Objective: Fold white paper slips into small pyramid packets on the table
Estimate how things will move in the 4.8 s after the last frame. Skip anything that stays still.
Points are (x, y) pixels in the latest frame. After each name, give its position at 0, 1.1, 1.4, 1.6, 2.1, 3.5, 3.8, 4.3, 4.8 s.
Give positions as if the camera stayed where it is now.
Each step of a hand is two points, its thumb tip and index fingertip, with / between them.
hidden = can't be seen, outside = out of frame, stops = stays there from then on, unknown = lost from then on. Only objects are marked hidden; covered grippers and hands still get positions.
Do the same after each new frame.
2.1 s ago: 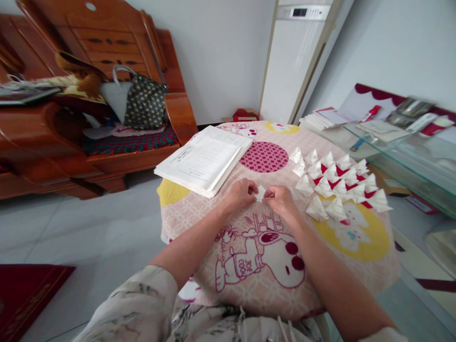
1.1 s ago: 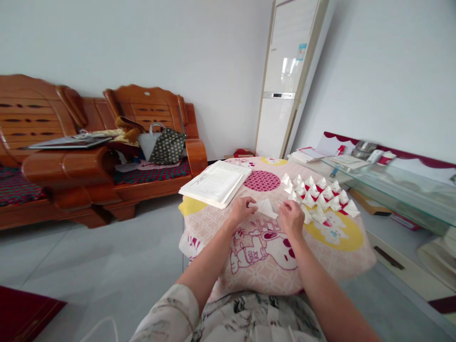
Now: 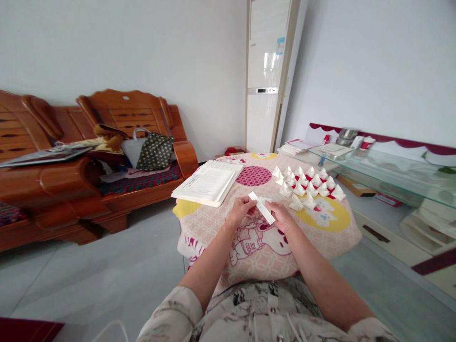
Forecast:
folded white paper slip: (262, 208) (268, 207) (267, 206) (267, 206) (267, 206) (262, 199) (263, 200) (259, 198) (259, 200)
left hand: (260, 201)/(256, 206) (265, 203)/(262, 207) (266, 202)/(262, 207) (265, 202)/(262, 208) (264, 202)/(262, 207) (256, 199)/(256, 198) (258, 200)/(255, 200) (256, 196)/(254, 195) (254, 195)/(252, 196)
right hand: (264, 203)/(264, 209) (266, 207)/(264, 212) (266, 207)/(263, 212) (265, 208)/(264, 212) (265, 207)/(263, 213) (265, 202)/(267, 212) (266, 202)/(268, 211) (263, 204)/(260, 211) (262, 205)/(258, 197)

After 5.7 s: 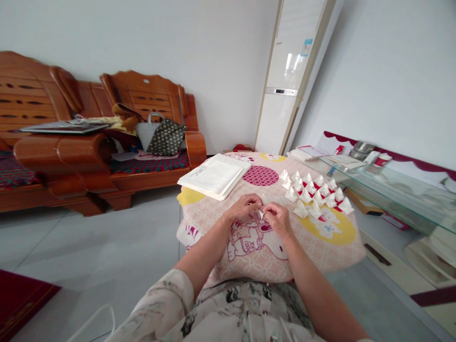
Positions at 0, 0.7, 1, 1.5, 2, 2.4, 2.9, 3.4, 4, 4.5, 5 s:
folded white paper slip: (261, 213) (265, 204) (265, 203) (266, 203) (268, 202) (269, 204) (267, 204) (266, 204) (267, 207) (268, 201) (265, 201)
left hand: (263, 205)/(262, 209) (270, 212)/(267, 205) (269, 208)/(265, 203) (266, 205)/(265, 204) (266, 205)/(265, 205) (268, 208)/(268, 207) (266, 205)/(268, 206) (265, 204)/(264, 207) (259, 200)/(260, 202) (260, 203)/(259, 199) (258, 199)/(258, 200)
right hand: (267, 213)/(264, 214) (271, 206)/(270, 204) (270, 205)/(269, 206) (269, 204)/(269, 205) (269, 204)/(270, 207) (271, 205)/(270, 209) (268, 207)/(269, 207) (269, 205)/(268, 206) (279, 202)/(279, 203) (279, 202)/(281, 203) (276, 205)/(272, 198)

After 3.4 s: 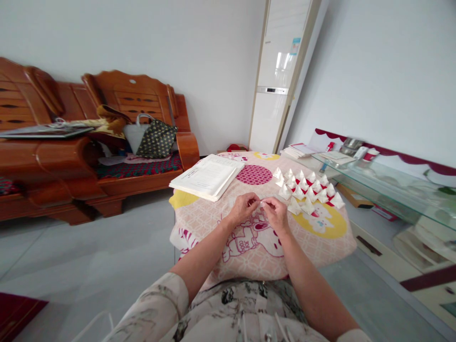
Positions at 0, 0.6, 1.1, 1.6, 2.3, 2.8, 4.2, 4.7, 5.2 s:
left hand: (258, 203)/(258, 206) (252, 199)/(254, 201) (253, 202)/(252, 198) (251, 199)/(252, 200) (260, 209)/(262, 204) (261, 210)/(265, 204) (258, 205)/(260, 206) stops
right hand: (263, 204)/(261, 204) (272, 200)/(272, 201) (272, 200)/(274, 201) (270, 203)/(266, 197) (265, 206)/(264, 206) stops

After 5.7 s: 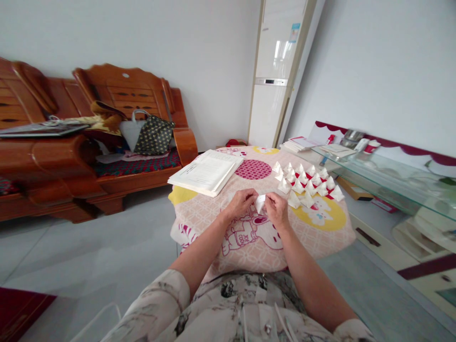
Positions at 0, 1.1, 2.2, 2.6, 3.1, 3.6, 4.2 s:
folded white paper slip: (260, 202) (259, 206) (250, 198) (250, 200) (251, 203) (253, 207) (254, 207)
left hand: (257, 197)/(257, 202) (261, 199)/(257, 203) (252, 194)/(252, 193) (254, 194)/(249, 196) (254, 192)/(251, 199) (255, 195)/(251, 203) (257, 197)/(253, 204)
right hand: (266, 199)/(265, 203) (262, 200)/(262, 203) (255, 201)/(252, 203) (256, 200)/(254, 203) (257, 199)/(256, 203) (258, 200)/(259, 204) (258, 201)/(259, 203)

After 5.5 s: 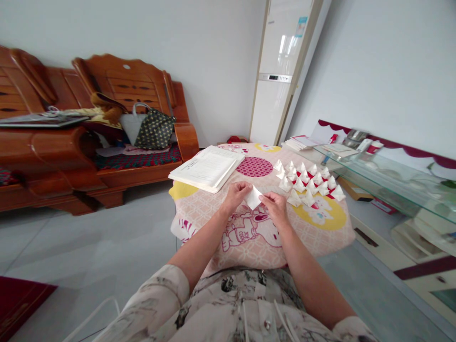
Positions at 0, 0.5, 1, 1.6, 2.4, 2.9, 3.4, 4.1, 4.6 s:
folded white paper slip: (254, 198) (257, 205) (263, 198) (264, 199) (262, 200) (261, 197) (255, 197) stops
left hand: (254, 187)/(251, 194) (260, 193)/(256, 199) (261, 200)/(255, 193) (259, 199)/(255, 192) (262, 193)/(254, 200) (252, 192)/(249, 199) (252, 196)/(256, 197) stops
right hand: (260, 196)/(259, 200) (261, 196)/(261, 202) (269, 192)/(267, 196) (269, 193)/(268, 198) (268, 193)/(268, 197) (264, 191)/(265, 195) (254, 190)/(259, 195) (265, 199)/(262, 199) (262, 201)/(258, 202)

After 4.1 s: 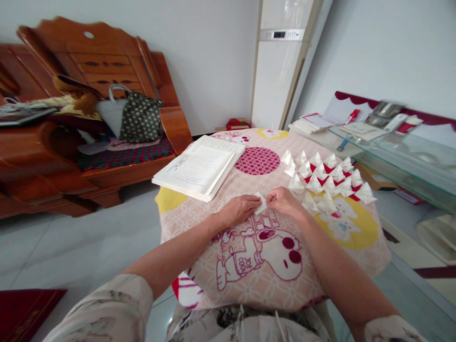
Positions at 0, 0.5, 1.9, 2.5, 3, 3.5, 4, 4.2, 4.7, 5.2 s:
folded white paper slip: (261, 202) (259, 204) (258, 204) (257, 204) (259, 205) (256, 194) (256, 193) (255, 199) stops
left hand: (256, 209)/(264, 207) (255, 207)/(264, 205) (251, 201)/(258, 203) (254, 205)/(261, 189) (257, 208)/(263, 189) (259, 183)/(256, 189) (256, 187)/(256, 183) (256, 191)/(258, 186) (254, 194)/(257, 195) (251, 207)/(256, 200)
right hand: (271, 205)/(269, 206) (268, 207)/(263, 208) (267, 199)/(265, 204) (259, 195)/(260, 200) (259, 196)/(258, 196) (262, 190)/(266, 194) (263, 193)/(268, 201) (259, 206)/(263, 211) (269, 203)/(260, 201) (265, 204)/(256, 202)

